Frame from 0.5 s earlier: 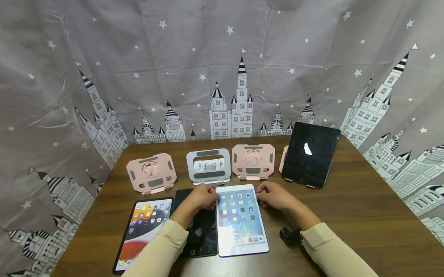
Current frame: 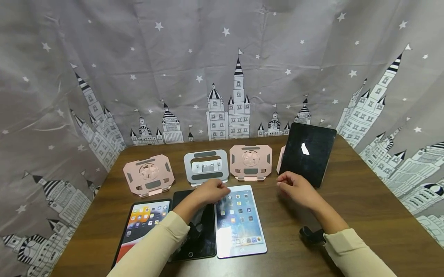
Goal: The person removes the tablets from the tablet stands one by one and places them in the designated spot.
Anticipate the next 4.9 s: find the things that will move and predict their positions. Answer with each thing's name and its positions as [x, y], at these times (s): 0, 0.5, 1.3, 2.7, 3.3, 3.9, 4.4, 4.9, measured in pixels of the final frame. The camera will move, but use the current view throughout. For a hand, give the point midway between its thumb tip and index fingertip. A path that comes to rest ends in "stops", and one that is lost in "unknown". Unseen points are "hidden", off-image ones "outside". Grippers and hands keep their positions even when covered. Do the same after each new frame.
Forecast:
black tablet with home button: [307, 154] [307, 154] [307, 154] [308, 155] [305, 160] [293, 179] [288, 189] [283, 198]
left hand: [228, 194] [257, 171] [287, 142] [289, 139] [286, 144] [271, 163] [265, 174] [259, 183]
right hand: [279, 184] [319, 163] [337, 150] [335, 149] [335, 149] [318, 164] [310, 172] [302, 180]

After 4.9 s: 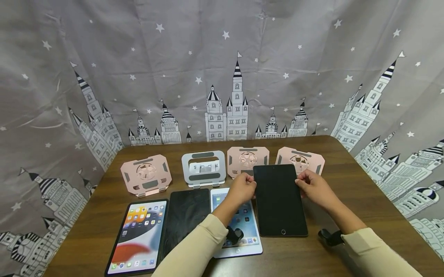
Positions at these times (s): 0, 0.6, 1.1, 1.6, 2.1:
black tablet with home button: [280, 199] [279, 206] [278, 212] [279, 215] [280, 217]
left hand: [256, 184] [252, 194] [250, 198] [250, 199] [251, 203]
right hand: [299, 182] [294, 190] [292, 195] [293, 198] [294, 201]

